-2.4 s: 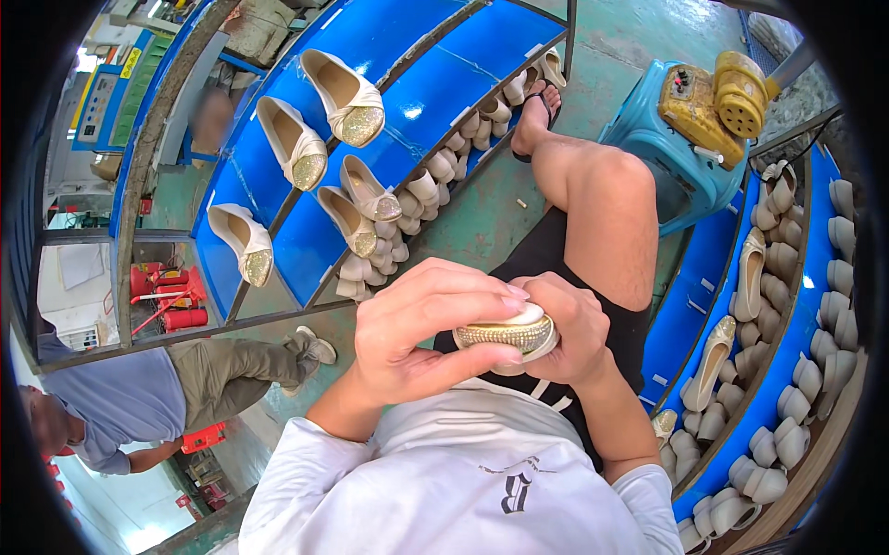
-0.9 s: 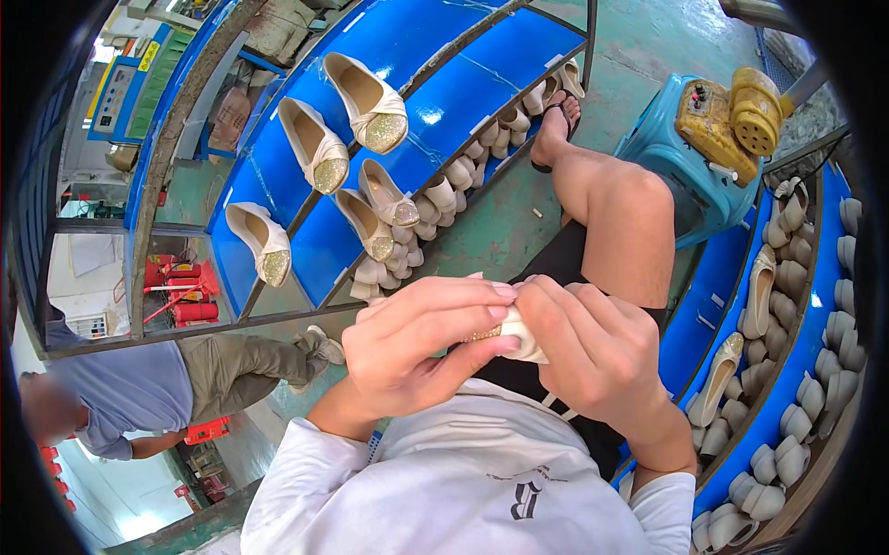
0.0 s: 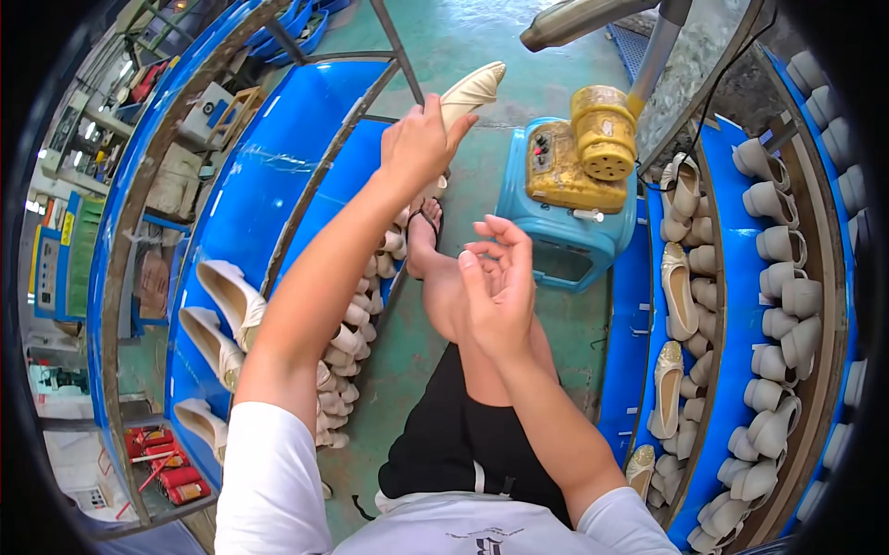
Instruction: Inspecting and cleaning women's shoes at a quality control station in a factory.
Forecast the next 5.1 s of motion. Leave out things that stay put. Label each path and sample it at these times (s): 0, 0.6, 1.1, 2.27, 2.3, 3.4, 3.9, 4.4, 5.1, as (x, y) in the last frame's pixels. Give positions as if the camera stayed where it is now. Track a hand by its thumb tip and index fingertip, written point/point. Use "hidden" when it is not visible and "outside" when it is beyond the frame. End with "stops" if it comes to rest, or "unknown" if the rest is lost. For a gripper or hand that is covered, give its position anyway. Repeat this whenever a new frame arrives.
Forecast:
cream shoe with gold rhinestone toe: (458, 100) (467, 110) (364, 441) (365, 502) (364, 502) (356, 499) (353, 469) (350, 412) (355, 488)
left hand: (476, 120)/(437, 110) (480, 131)/(442, 114) (373, 463)/(331, 413) (378, 517)/(339, 462) (379, 519)/(341, 462) (327, 503)/(379, 460) (359, 484)/(334, 432) (327, 429)/(364, 395) (357, 522)/(378, 437)
right hand: (465, 260)/(489, 221) (461, 255)/(484, 217) (390, 455)/(394, 407) (391, 530)/(380, 486) (389, 532)/(377, 490) (394, 495)/(343, 447) (396, 450)/(354, 428) (404, 492)/(374, 459) (430, 527)/(431, 466)

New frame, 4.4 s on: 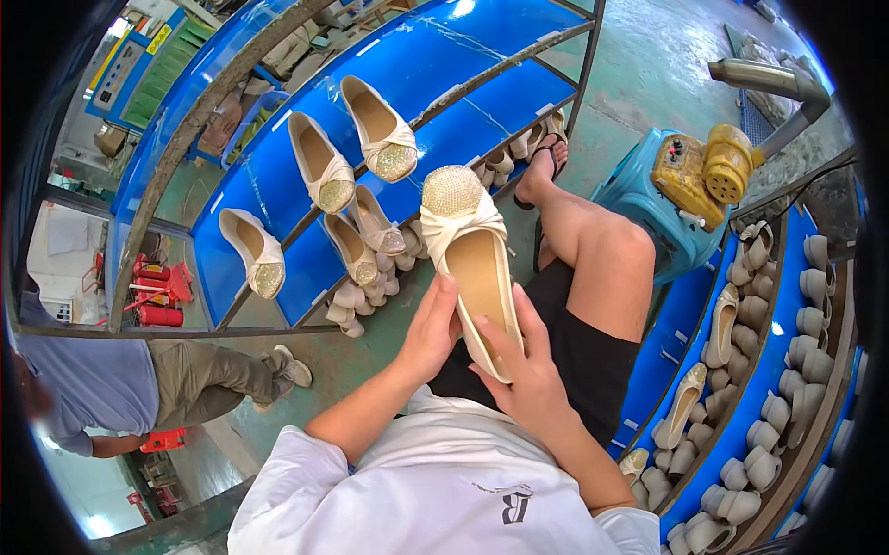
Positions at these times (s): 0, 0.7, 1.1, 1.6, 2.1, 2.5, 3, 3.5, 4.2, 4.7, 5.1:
cream shoe with gold rhinestone toe: (469, 264) (499, 319) (517, 365) (517, 363) (514, 344) (540, 359) (481, 330) (799, 488) hidden hidden hidden
cream shoe with gold rhinestone toe: (350, 250) (350, 250) (350, 250) (350, 250) (350, 250) (350, 250) (350, 250) (347, 243) (354, 255) (513, 279) (578, 256)
left hand: (436, 272)/(478, 260) (512, 351)/(537, 276) (520, 400)/(552, 332) (521, 399)/(560, 336) (501, 389)/(553, 270) (529, 423)/(545, 304) (418, 258)/(455, 267) (364, 256)/(374, 258) (404, 286)/(409, 283) (457, 311)/(460, 263) (560, 291)/(575, 216)
right hand: (473, 377)/(482, 318) (531, 406)/(566, 331) (528, 402)/(550, 341) (531, 388)/(558, 349) (489, 422)/(536, 289) (537, 349)/(605, 285) (526, 417)/(522, 391) outside unknown

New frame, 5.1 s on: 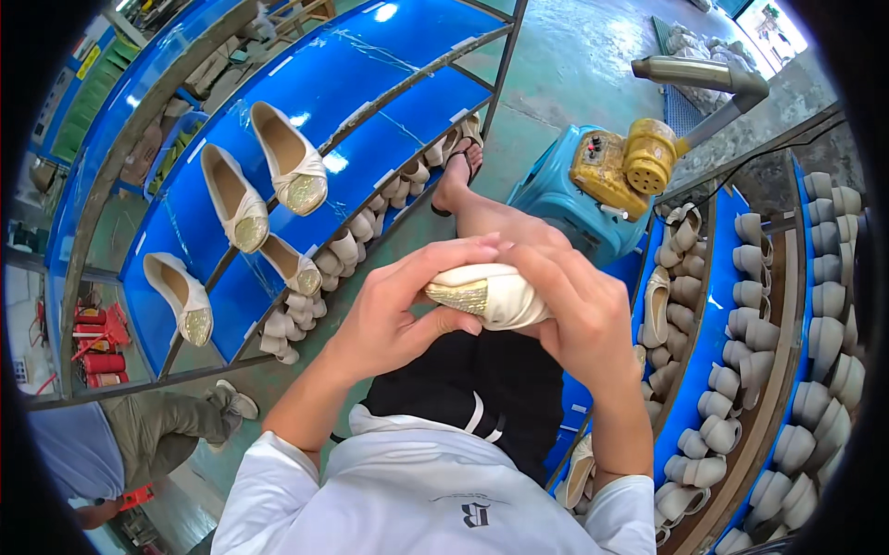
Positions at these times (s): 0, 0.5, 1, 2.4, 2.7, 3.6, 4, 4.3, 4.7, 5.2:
cream shoe with gold rhinestone toe: (489, 296) (602, 130) (598, 109) (445, 348) (433, 351) (412, 345) (408, 340) (431, 339) (520, 169) (591, 74)
left hand: (479, 317)/(487, 243) (403, 269)/(408, 245) (408, 276)/(410, 261) (451, 364)/(431, 328) (454, 377)/(433, 323) (417, 362)/(397, 326) (416, 358)/(402, 315) (422, 389)/(407, 257) (521, 180)/(498, 150) (596, 89)/(559, 69)
right hand: (531, 292)/(518, 244) (615, 118)/(622, 101) (610, 101)/(623, 86) (396, 355)/(430, 299) (403, 353)/(434, 305) (421, 334)/(424, 305) (423, 331)/(422, 300) (420, 331)/(445, 298) (521, 228)/(570, 191) (538, 212)/(555, 190)

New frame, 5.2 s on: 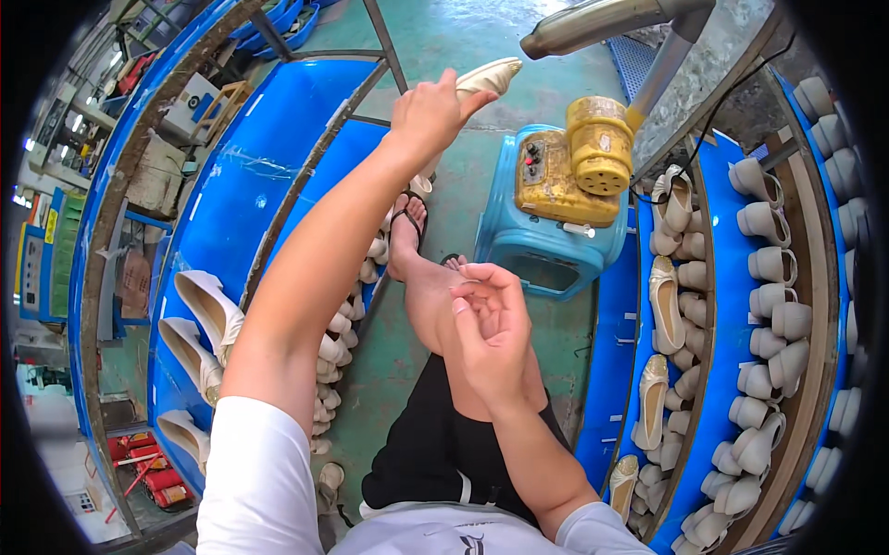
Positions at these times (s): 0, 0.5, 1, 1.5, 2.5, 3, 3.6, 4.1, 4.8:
cream shoe with gold rhinestone toe: (479, 83) (433, 183) (343, 466) (335, 495) (354, 519) (382, 534) (520, 500) (587, 548) hidden
left hand: (496, 98)/(448, 91) (443, 198)/(419, 179) (362, 488)/(323, 435) (362, 516)/(317, 460) (316, 520)/(365, 461) (319, 481)/(430, 484) (446, 543)/(513, 462) outside (523, 516)/(601, 438)
right hand: (458, 305)/(471, 270) (482, 297)/(514, 256) (370, 473)/(373, 435) (357, 509)/(358, 491) (408, 513)/(334, 473) outside/(357, 494) (534, 507)/(589, 522) (566, 521)/(611, 552) unknown

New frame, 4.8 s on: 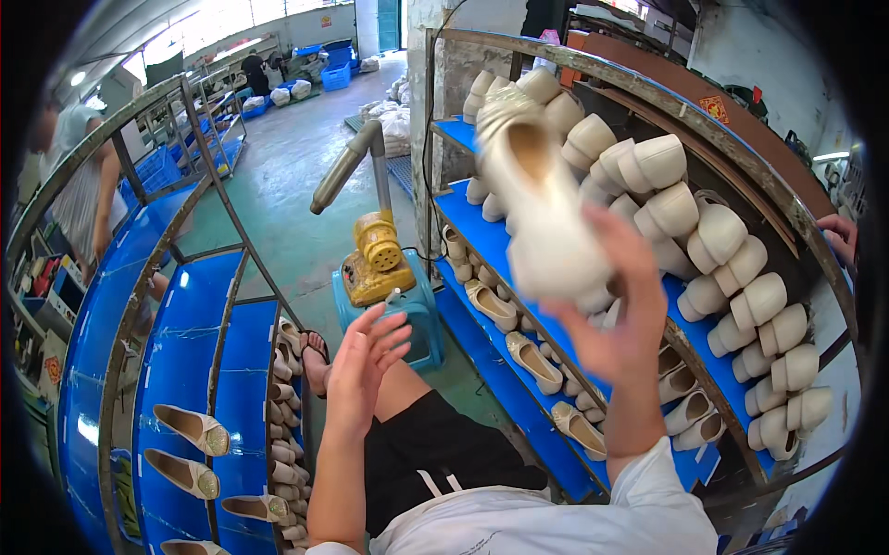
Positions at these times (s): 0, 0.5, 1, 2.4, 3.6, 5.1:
cream shoe with gold rhinestone toe: (539, 201) (599, 130) hidden hidden hidden hidden
cream shoe with gold rhinestone toe: (257, 509) (257, 509) (257, 509) (355, 290) (329, 277) (368, 521)
left hand: (354, 332)/(379, 306) (346, 384)/(366, 366) (287, 491)/(297, 488) (343, 429)/(319, 405) (307, 447)/(299, 435) (292, 499)/(255, 489)
right hand: (548, 308)/(591, 248) (614, 120)/(637, 86) unknown

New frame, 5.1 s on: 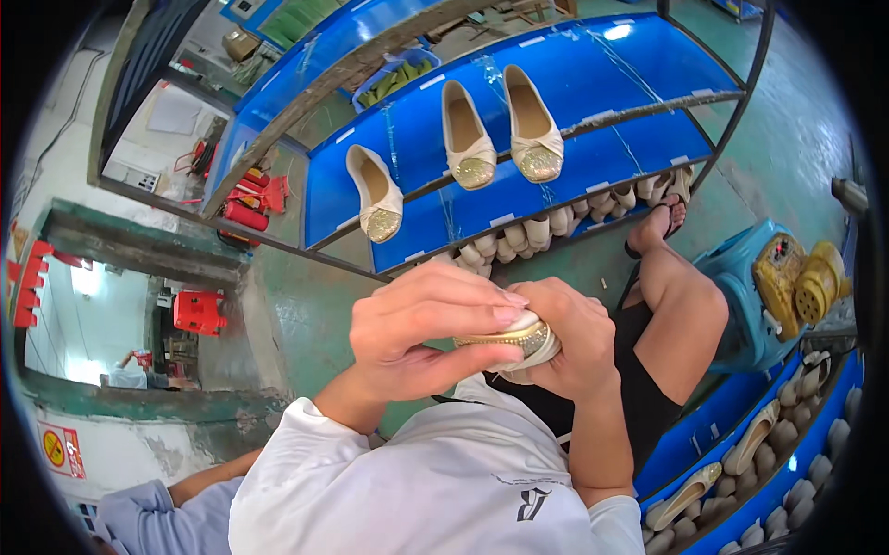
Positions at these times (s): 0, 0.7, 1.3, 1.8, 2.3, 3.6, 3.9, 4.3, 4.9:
cream shoe with gold rhinestone toe: (511, 341) (525, 336) (514, 330) (521, 329) (577, 265) (775, 196) (691, 241) (618, 340) (602, 365)
left hand: (517, 356)/(510, 310) (521, 352)/(515, 303) (524, 354)/(517, 298) (515, 335)/(518, 304) (556, 298)/(558, 245) (585, 293)/(591, 253) (599, 294)/(590, 221) (524, 290)/(547, 259) (519, 303)/(545, 280)
right hand: (497, 341)/(513, 295) (540, 326)/(540, 292) (544, 328)/(547, 294) (538, 320)/(540, 294) (578, 277)/(625, 212) (815, 183)/(802, 179) (753, 228)/(747, 210) (685, 383)/(723, 339) (647, 405)/(690, 373)

